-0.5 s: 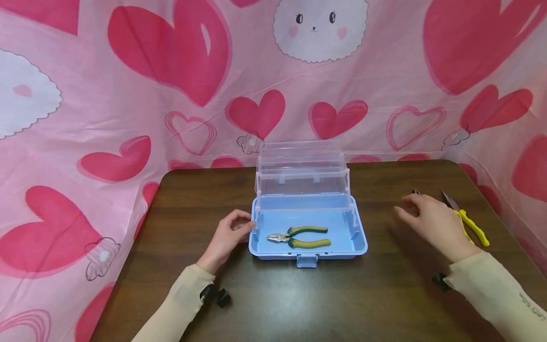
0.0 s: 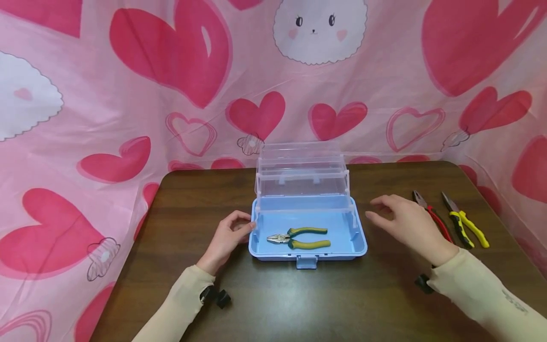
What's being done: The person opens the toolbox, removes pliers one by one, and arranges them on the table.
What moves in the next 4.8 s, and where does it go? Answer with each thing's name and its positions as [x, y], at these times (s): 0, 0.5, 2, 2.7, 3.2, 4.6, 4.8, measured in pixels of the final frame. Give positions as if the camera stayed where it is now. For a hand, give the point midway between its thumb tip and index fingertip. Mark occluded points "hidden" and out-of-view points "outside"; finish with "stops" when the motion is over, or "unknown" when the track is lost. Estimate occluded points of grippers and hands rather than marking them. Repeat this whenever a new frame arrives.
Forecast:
green and yellow pliers: [299, 238] [299, 238] [299, 238] [297, 240] [298, 240] [305, 237] [310, 236]
right hand: [372, 213] [341, 226] [303, 244] [300, 244] [301, 244] [309, 243] [314, 242]

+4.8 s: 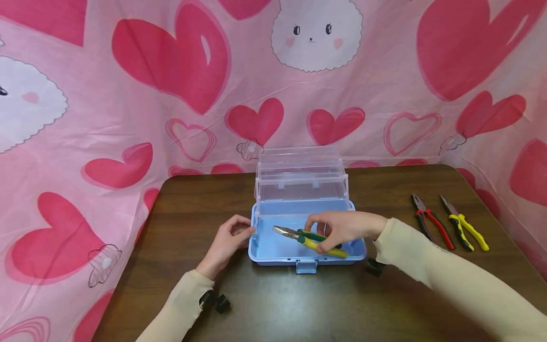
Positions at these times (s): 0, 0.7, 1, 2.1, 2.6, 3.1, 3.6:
green and yellow pliers: [309, 240] [342, 223] [360, 219] [393, 225] [391, 220] stops
right hand: [313, 246] [346, 230] [364, 225] [399, 228] stops

